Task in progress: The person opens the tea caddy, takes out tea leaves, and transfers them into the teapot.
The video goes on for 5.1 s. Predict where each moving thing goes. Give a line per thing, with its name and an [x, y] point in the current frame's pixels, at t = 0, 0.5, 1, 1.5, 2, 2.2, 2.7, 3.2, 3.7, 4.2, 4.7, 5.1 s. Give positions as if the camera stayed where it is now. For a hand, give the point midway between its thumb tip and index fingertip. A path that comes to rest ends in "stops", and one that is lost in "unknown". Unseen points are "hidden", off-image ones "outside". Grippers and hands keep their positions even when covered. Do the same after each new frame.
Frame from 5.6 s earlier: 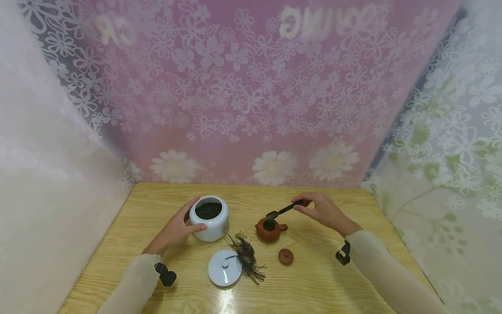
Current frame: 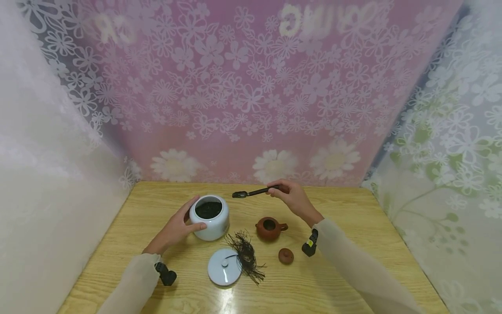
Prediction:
dark wooden tea scoop: [256, 192] [274, 197] [287, 208] [291, 216] [289, 216] [288, 215] [292, 212] [299, 209] [308, 206] [319, 206] [328, 212] [329, 215]
right hand: [273, 189] [292, 195] [303, 205] [306, 212] [302, 213] [301, 213] [306, 210] [315, 207] [326, 206] [336, 207] [345, 212] [345, 215]

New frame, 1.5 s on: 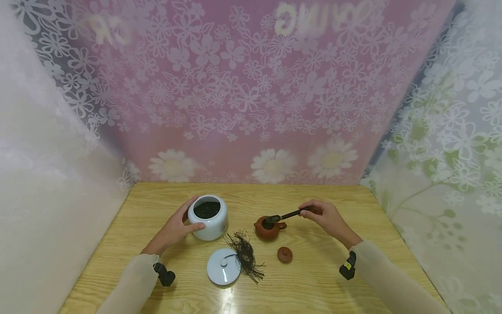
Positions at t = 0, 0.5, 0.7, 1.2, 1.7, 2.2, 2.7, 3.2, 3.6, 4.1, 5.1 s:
dark wooden tea scoop: [289, 215] [287, 215] [287, 214] [291, 211] [297, 208] [307, 205] [318, 205] [326, 210] [327, 213] stops
right hand: [304, 211] [300, 212] [300, 212] [304, 208] [313, 205] [324, 204] [335, 205] [344, 210] [343, 213] [339, 219] [340, 215]

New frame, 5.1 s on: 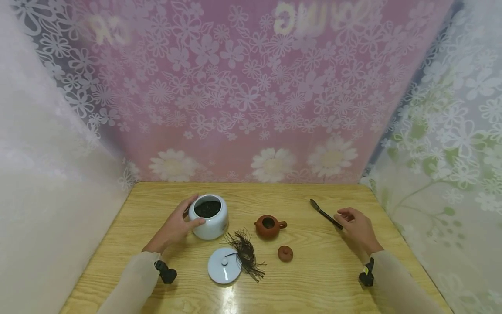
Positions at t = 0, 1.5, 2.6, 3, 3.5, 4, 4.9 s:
small brown clay teapot lid: [285, 253] [285, 253] [285, 253] [285, 254] [284, 253] [287, 241] [275, 222]
left hand: [207, 205] [258, 190] [271, 218] [271, 223] stops
right hand: [340, 213] [302, 221] [290, 248] [289, 250] [289, 250] [291, 238] [280, 219]

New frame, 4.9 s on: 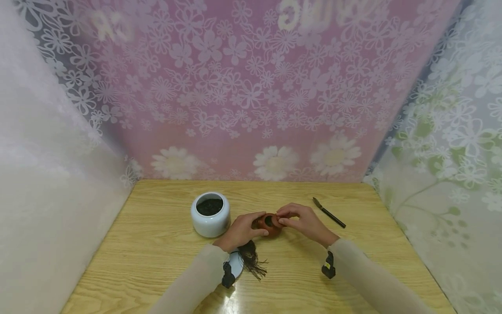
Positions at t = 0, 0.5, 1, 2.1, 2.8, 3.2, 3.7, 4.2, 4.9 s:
left hand: [273, 221] [273, 221] [273, 221] [270, 212] [245, 186] [226, 190] [215, 201] [211, 205] [210, 205]
right hand: [282, 217] [277, 217] [275, 218] [278, 206] [263, 206] [245, 220] [230, 251] [231, 260] [230, 261]

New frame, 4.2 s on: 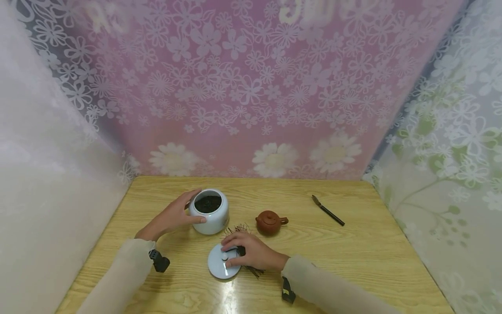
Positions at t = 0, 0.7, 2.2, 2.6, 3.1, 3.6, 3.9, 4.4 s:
white tea caddy lid with tassel: [224, 261] [224, 261] [227, 206] [215, 198] [208, 197] [203, 198] stops
right hand: [229, 258] [228, 258] [238, 200] [226, 192] [218, 192] [214, 194] [212, 196] [209, 197]

